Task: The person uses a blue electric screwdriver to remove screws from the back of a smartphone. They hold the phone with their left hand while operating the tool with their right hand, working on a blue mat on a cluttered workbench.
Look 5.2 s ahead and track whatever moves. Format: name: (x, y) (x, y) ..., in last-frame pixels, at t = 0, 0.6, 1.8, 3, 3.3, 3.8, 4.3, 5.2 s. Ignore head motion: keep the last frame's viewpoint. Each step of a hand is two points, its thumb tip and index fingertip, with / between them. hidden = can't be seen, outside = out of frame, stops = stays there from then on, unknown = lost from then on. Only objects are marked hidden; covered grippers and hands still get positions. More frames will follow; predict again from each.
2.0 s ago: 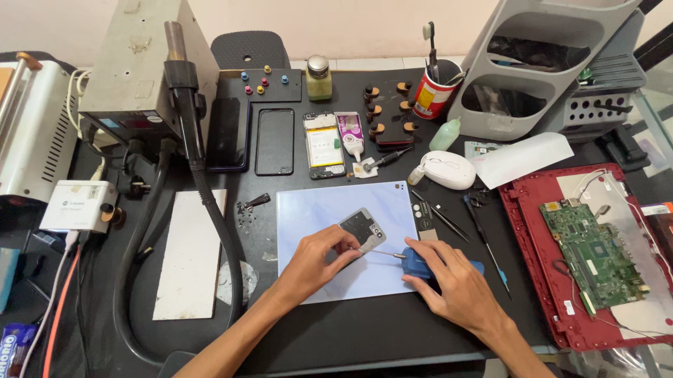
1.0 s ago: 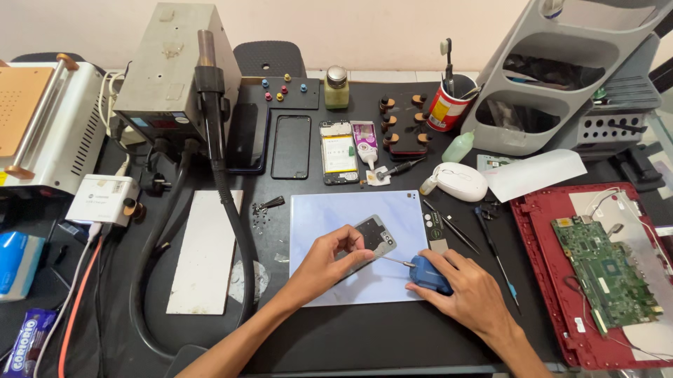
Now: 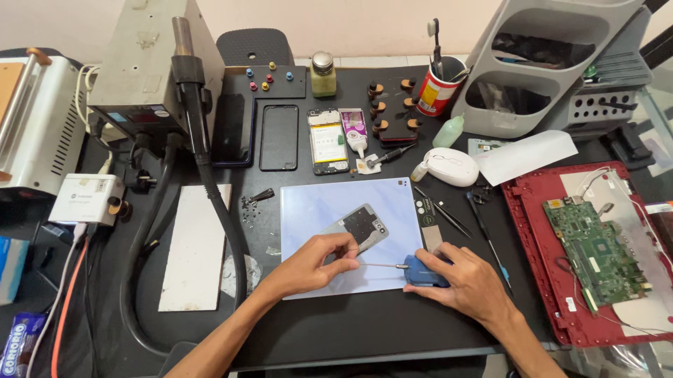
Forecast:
blue electric screwdriver: (431, 272) (430, 273) (425, 273) (439, 276) (443, 279) (457, 269) (443, 274) (510, 270)
left hand: (359, 265)/(346, 262) (355, 270)/(341, 267) (357, 264)/(350, 253) (365, 280)/(356, 273) (366, 286)/(359, 278) (365, 262)/(358, 250) (372, 268)/(362, 261) (316, 245)/(312, 237)
right hand: (410, 291)/(418, 254) (407, 293)/(417, 256) (403, 291)/(414, 249) (417, 296)/(434, 264) (421, 295)/(440, 262) (436, 283)/(457, 254) (420, 292)/(440, 259) (477, 276)/(504, 255)

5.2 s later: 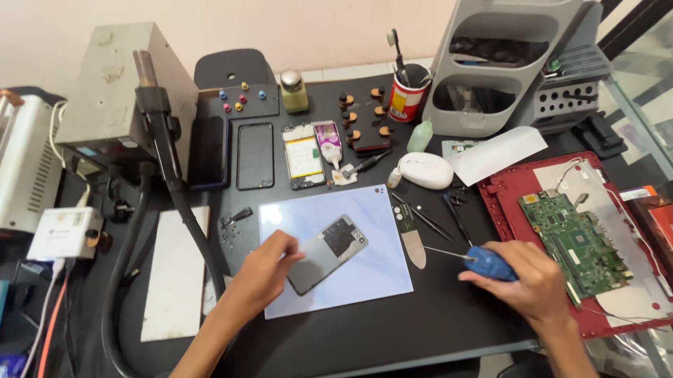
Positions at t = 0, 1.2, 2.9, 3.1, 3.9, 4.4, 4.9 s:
blue electric screwdriver: (492, 265) (416, 269) (337, 277) (355, 271) (411, 283) (420, 286) (421, 273)
gray smartphone back cover: (326, 254) (326, 254) (326, 254) (326, 254) (329, 241) (324, 249) (318, 253)
left hand: (298, 256)/(293, 249) (424, 265)/(422, 240) (335, 268)/(340, 246) (356, 264)/(359, 244) (341, 263)/(308, 234) (335, 258)/(313, 243) (328, 250)/(334, 239)
right hand: (460, 273)/(485, 249) (428, 290)/(436, 232) (460, 222)/(503, 102) (347, 295)/(360, 216) (405, 273)/(392, 259) (409, 267)/(396, 257) (408, 286)/(410, 252)

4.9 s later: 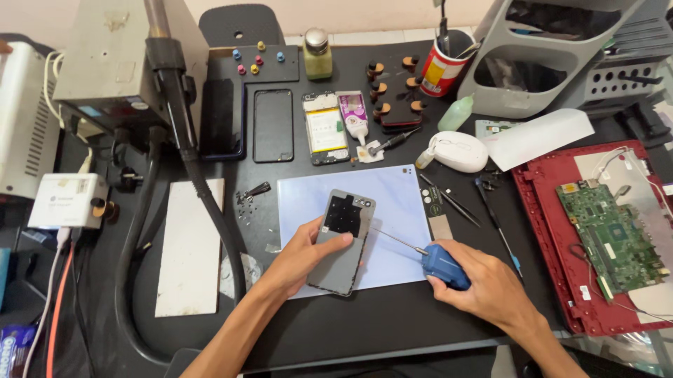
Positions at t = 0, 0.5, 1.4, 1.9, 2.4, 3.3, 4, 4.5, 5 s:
right hand: (433, 281)/(436, 245) (429, 287)/(431, 250) (430, 289)/(433, 251) (428, 287)/(431, 251) (427, 287)/(432, 249) (427, 290)/(431, 250) (427, 291)/(430, 251) (424, 292)/(426, 253) (426, 292)/(426, 256)

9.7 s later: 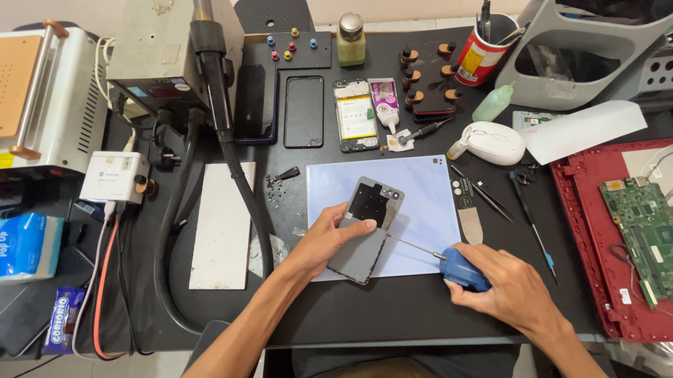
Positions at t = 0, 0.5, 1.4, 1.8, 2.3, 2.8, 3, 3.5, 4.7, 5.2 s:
blue electric screwdriver: (466, 271) (461, 271) (464, 269) (462, 273) (465, 270) (462, 273) (460, 274) (468, 265) (504, 271) (524, 286)
right hand: (452, 286)/(457, 246) (448, 286)/(451, 247) (451, 285)/(455, 247) (449, 289)/(451, 247) (453, 287)/(453, 244) (447, 288)/(452, 247) (448, 291)/(452, 247) (455, 278)/(462, 238) (475, 276)/(505, 248) (487, 277)/(529, 256)

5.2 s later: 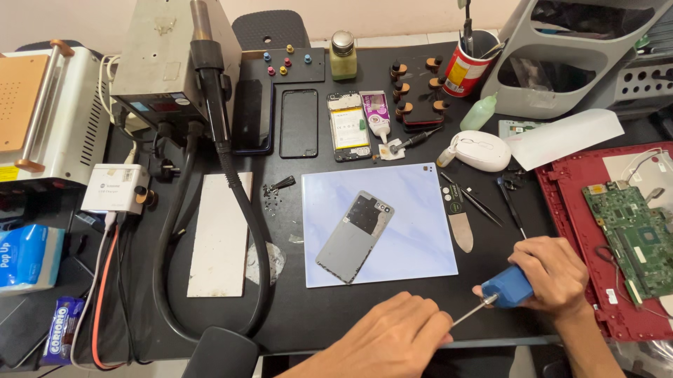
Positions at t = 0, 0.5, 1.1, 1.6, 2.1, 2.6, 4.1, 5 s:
blue electric screwdriver: (512, 286) (516, 293) (492, 272) (477, 273) (488, 266) (550, 231) (528, 262) (463, 248)
left hand: (448, 344)/(436, 337) (448, 355)/(433, 350) (413, 293)/(403, 255) (401, 276)/(392, 272) (415, 295)/(404, 294) (422, 318)/(411, 314) (452, 195)/(440, 185) (358, 267)/(338, 224)
right hand: (477, 278)/(515, 257) (482, 278)/(517, 259) (465, 276)/(496, 252) (450, 282)/(474, 254) (471, 246)/(493, 243) (525, 221)/(556, 222) (501, 258)/(528, 240) (441, 254)/(460, 221)

